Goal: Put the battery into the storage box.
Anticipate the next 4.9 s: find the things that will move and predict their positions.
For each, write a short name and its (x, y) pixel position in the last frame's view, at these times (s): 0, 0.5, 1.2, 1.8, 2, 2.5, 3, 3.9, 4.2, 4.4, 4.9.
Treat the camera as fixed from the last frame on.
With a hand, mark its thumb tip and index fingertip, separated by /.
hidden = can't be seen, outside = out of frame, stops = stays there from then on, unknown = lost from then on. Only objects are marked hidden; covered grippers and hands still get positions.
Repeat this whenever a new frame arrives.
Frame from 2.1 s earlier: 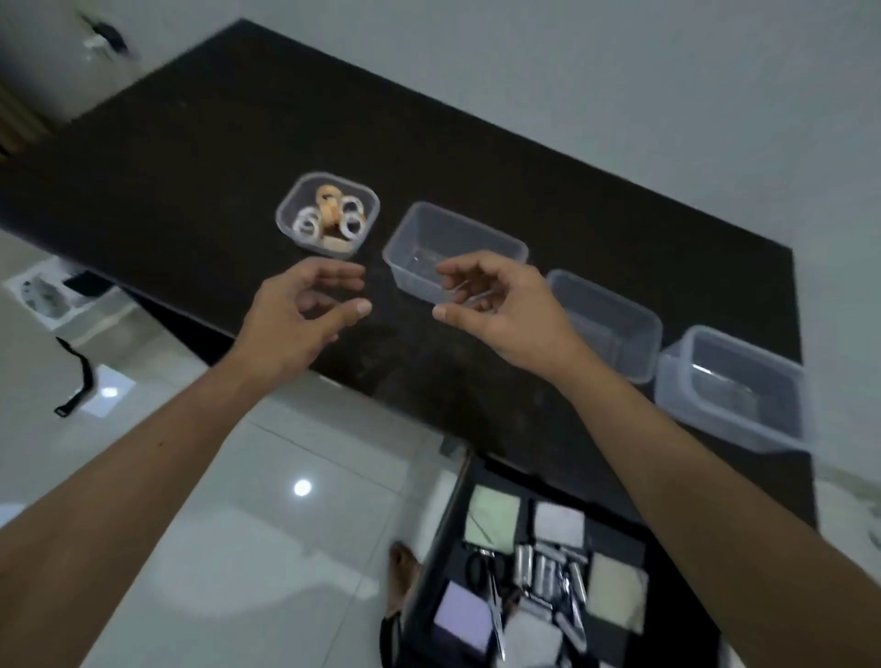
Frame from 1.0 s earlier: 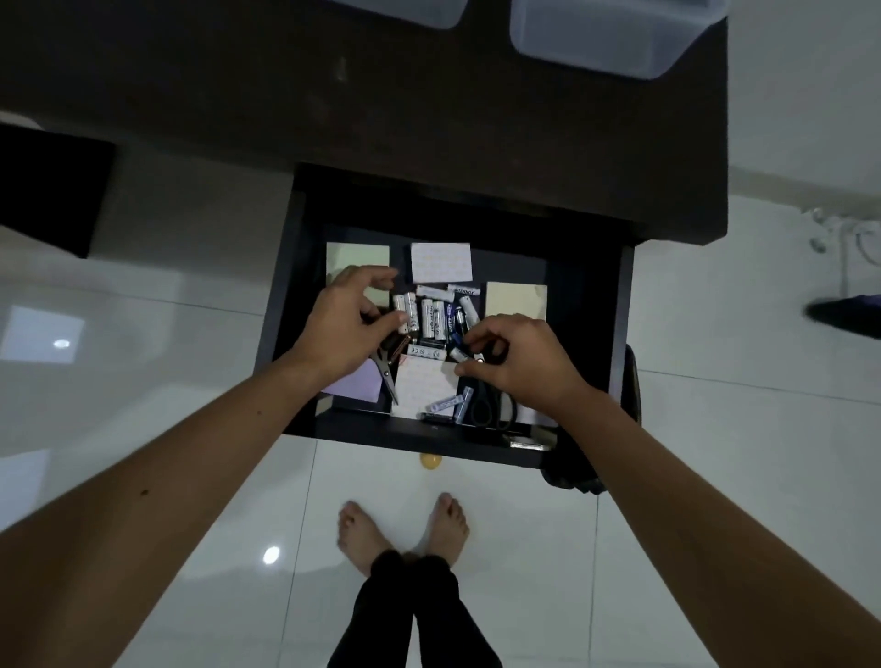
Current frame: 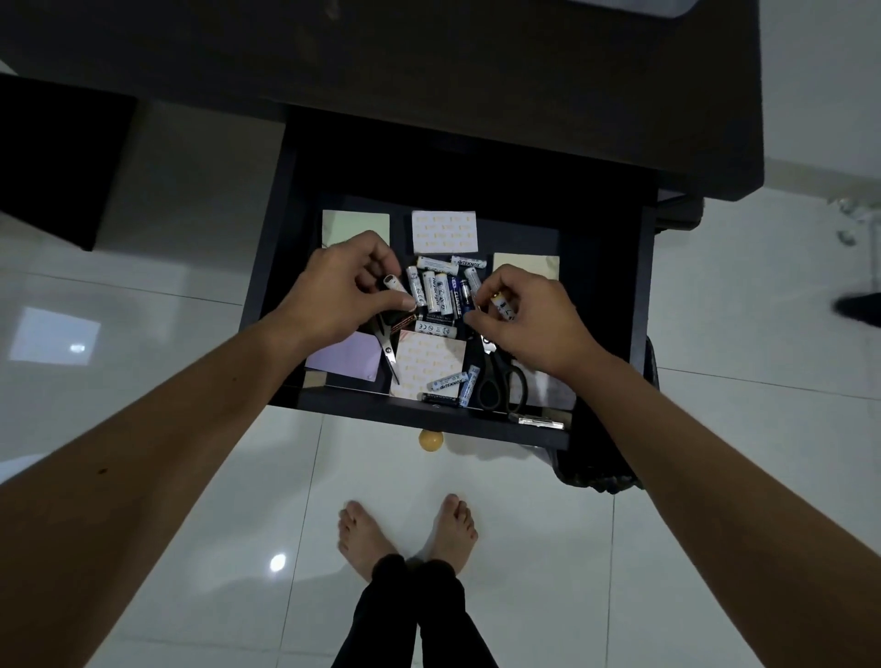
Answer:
bunch of batteries: (395, 287) (401, 281) (380, 281) (380, 268) (389, 271) (387, 268) (396, 270) (390, 268) (381, 259) (386, 263) (379, 275)
bunch of batteries: (502, 306) (514, 292) (516, 276) (501, 267) (500, 273) (512, 257) (502, 268) (506, 281) (491, 285) (492, 283) (506, 279)
left hand: (413, 303)/(396, 280) (406, 254)/(407, 269) (423, 305)/(412, 265) (426, 281)/(409, 270) (417, 263)/(421, 261) (427, 287)/(409, 272) (432, 280)/(432, 259) (425, 282)/(426, 270) (409, 263)/(412, 236) (412, 272)/(434, 246) (416, 308)/(419, 274)
right hand: (469, 316)/(480, 306) (483, 301)/(491, 294) (467, 286)/(480, 271) (477, 284)/(478, 271) (487, 275)/(473, 263) (466, 271)/(474, 260) (465, 281)/(472, 275) (459, 300)/(478, 284) (455, 302)/(461, 275) (456, 302)/(467, 279) (475, 297)/(476, 287)

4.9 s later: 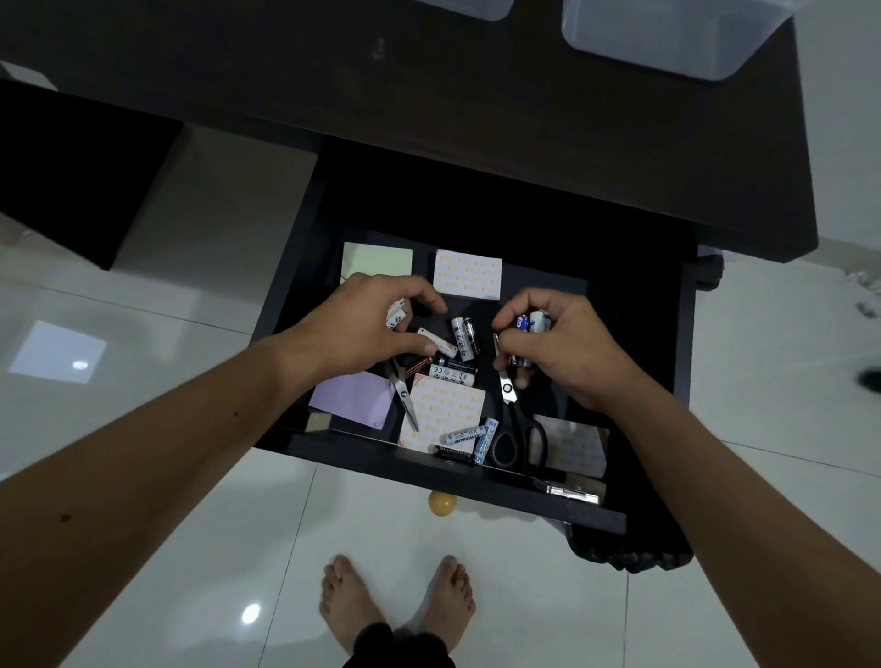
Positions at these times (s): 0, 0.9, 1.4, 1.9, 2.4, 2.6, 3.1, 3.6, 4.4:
bunch of batteries: (398, 314) (395, 322) (395, 319) (395, 308) (401, 309) (401, 308) (400, 318) (402, 323) (413, 342)
bunch of batteries: (530, 328) (501, 329) (495, 330) (512, 320) (525, 318) (528, 323) (525, 337) (491, 361) (520, 343)
left hand: (435, 351)/(441, 315) (423, 336)/(421, 325) (431, 342)/(422, 328) (429, 326)/(432, 306) (434, 322)/(454, 303) (437, 333)/(446, 317) (443, 333)/(429, 331) (435, 359)/(419, 342) (450, 382)/(463, 343)
right hand: (498, 345)/(500, 334) (453, 347)/(475, 322) (458, 349)/(476, 334) (477, 327)/(479, 314) (494, 299)/(503, 325) (503, 297)/(501, 326) (492, 310)/(491, 321) (450, 390)/(452, 352) (479, 362)/(483, 346)

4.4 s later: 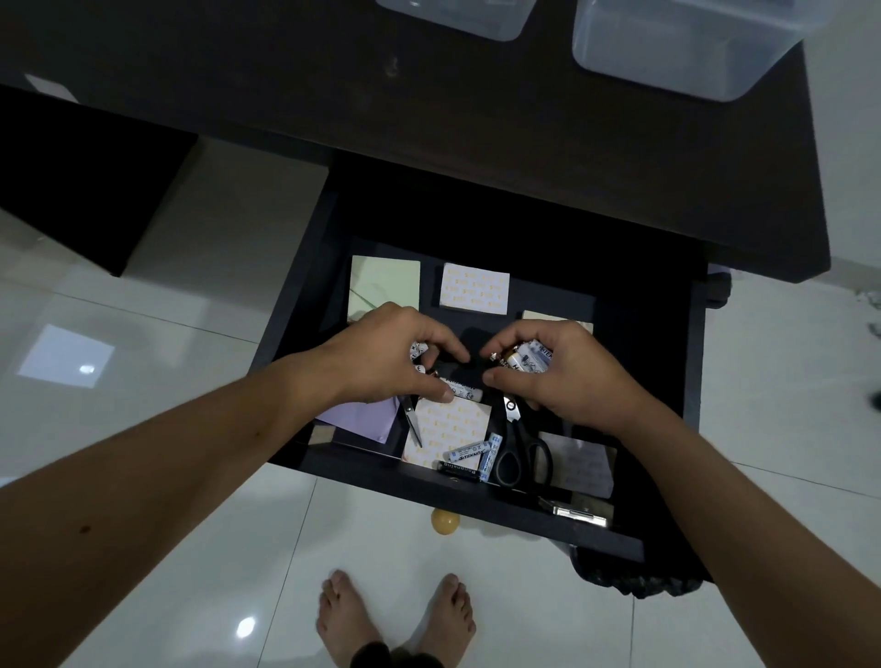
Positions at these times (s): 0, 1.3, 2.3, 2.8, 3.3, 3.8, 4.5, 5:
bunch of batteries: (418, 355) (418, 355) (434, 397) (428, 396) (429, 429) (424, 432) (373, 324) (342, 323)
bunch of batteries: (526, 358) (555, 383) (535, 424) (524, 421) (545, 407) (548, 405) (557, 360) (519, 345)
left hand: (455, 396)/(469, 358) (447, 362)/(486, 336) (458, 419)/(495, 400) (460, 425)/(466, 417) (452, 466)/(473, 463) (449, 463)/(450, 461) (415, 300)/(431, 298) (392, 296)/(411, 290)
right hand: (484, 377)/(489, 361) (507, 411)/(503, 396) (493, 450)/(483, 421) (479, 464)/(494, 439) (505, 435)/(500, 413) (496, 428)/(505, 426) (529, 321)/(534, 333) (471, 338)/(472, 339)

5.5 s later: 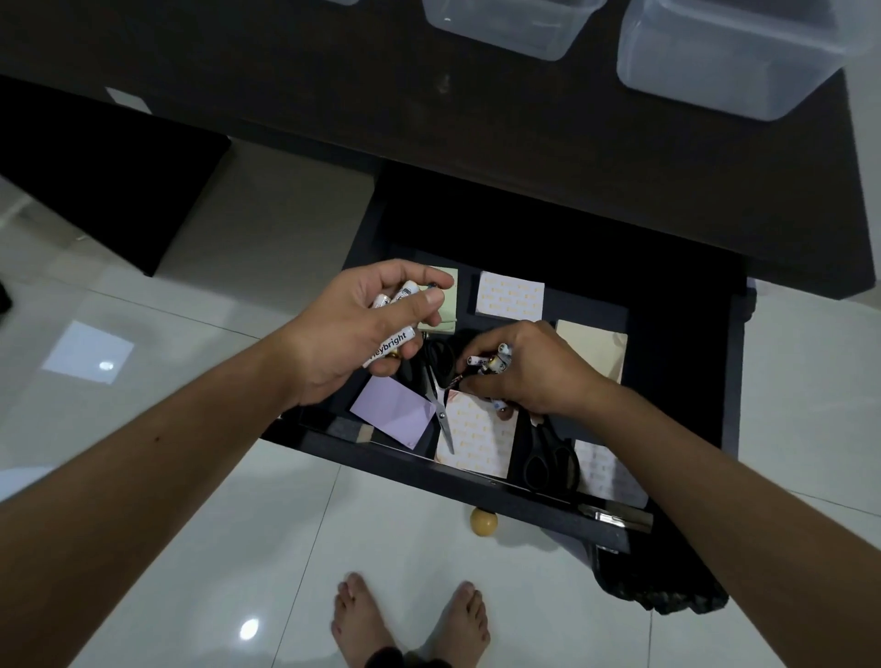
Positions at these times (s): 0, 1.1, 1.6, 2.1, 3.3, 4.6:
bunch of batteries: (394, 324) (402, 340) (406, 332) (408, 329) (426, 331) (336, 275)
bunch of batteries: (491, 364) (534, 374) (586, 366) (606, 360) (663, 368) (602, 321)
left hand: (437, 298)/(452, 289) (404, 340)/(413, 323) (425, 342)/(432, 327) (440, 327)/(438, 329) (444, 339)/(453, 333) (371, 178)/(386, 206)
right hand: (465, 382)/(461, 371) (519, 382)/(515, 380) (556, 363)/(562, 361) (598, 307)/(587, 339) (648, 313)/(636, 328) (577, 254)/(556, 267)

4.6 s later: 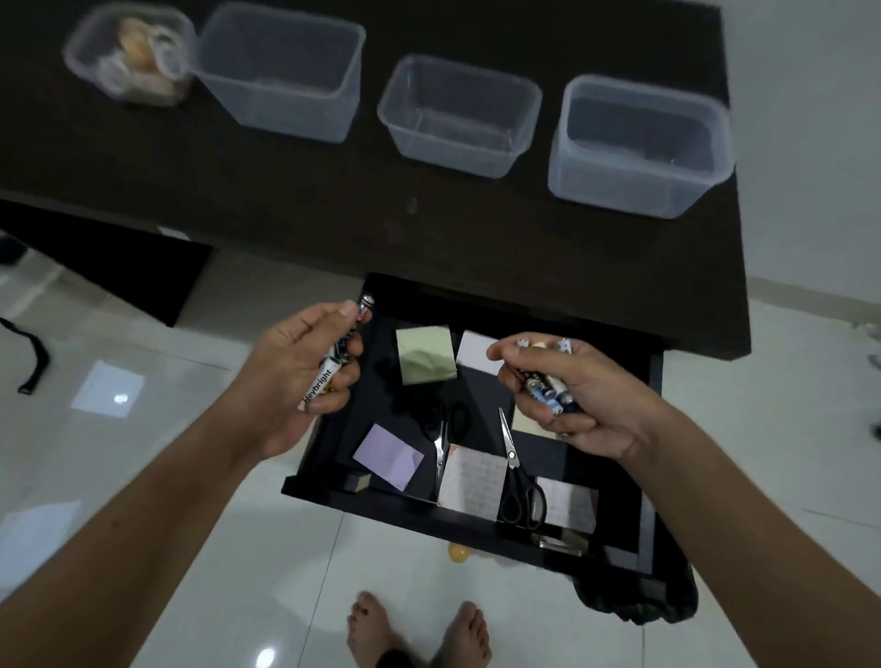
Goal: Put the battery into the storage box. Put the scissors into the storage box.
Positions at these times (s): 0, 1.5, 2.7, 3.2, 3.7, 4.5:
bunch of batteries: (335, 358) (266, 77) (276, 104) stops
bunch of batteries: (546, 383) (353, 80) (308, 113) stops
large black-handled scissors: (516, 472) (516, 472) (516, 472) (516, 472) (516, 472) (527, 456)
left hand: (355, 312)/(368, 324) outside (291, 71)/(289, 45) (424, 390)/(432, 370) (431, 453)/(460, 404) (428, 452)/(449, 402)
right hand: (503, 357)/(490, 364) outside (344, 64)/(347, 25) (508, 399)/(506, 375) (520, 485)/(528, 460) (519, 470)/(526, 462)

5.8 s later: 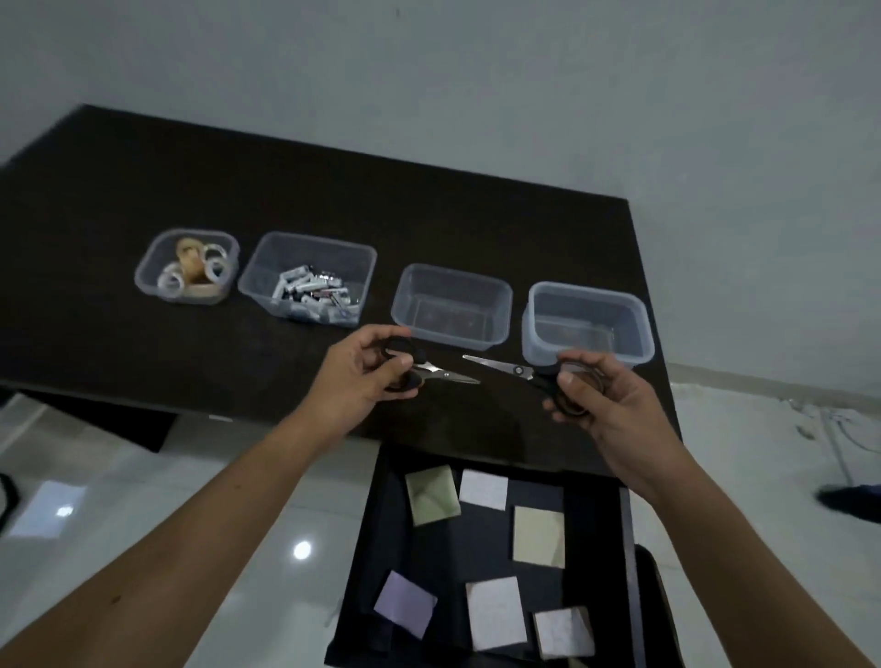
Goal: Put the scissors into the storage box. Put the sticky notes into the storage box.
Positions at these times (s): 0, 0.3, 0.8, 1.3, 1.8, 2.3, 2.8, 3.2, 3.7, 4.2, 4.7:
small black-handled scissors: (423, 369) (451, 307) (440, 315) stops
large black-handled scissors: (537, 376) (550, 319) (479, 296) (462, 309) stops
green sticky note pad: (432, 494) (432, 494) (432, 494) (432, 494) (432, 494) (432, 494) (434, 489) (442, 509) (458, 525) (466, 531) (462, 525)
pale yellow sticky note pad: (538, 536) (538, 536) (538, 536) (538, 536) (538, 536) (538, 536) (532, 539) (532, 546) (522, 546) (493, 529) (491, 526)
left hand: (405, 364)/(409, 340) (440, 292)/(445, 273) (403, 282)/(407, 260) (405, 358)/(410, 333) (454, 526)/(464, 503) (451, 518)/(444, 488) (444, 518)/(414, 459) (450, 542)/(435, 483) (459, 519)/(455, 495) (458, 517)/(468, 498) (457, 534)/(466, 486)
right hand: (563, 380)/(558, 358) (576, 312)/(566, 294) (492, 284)/(491, 270) (499, 316)/(500, 298) (537, 526)/(536, 502) (527, 555)/(531, 507) (523, 565)/(529, 505) (523, 573)/(530, 519) (536, 544)/(532, 512) (510, 526)/(508, 499) (508, 521)/(508, 498)

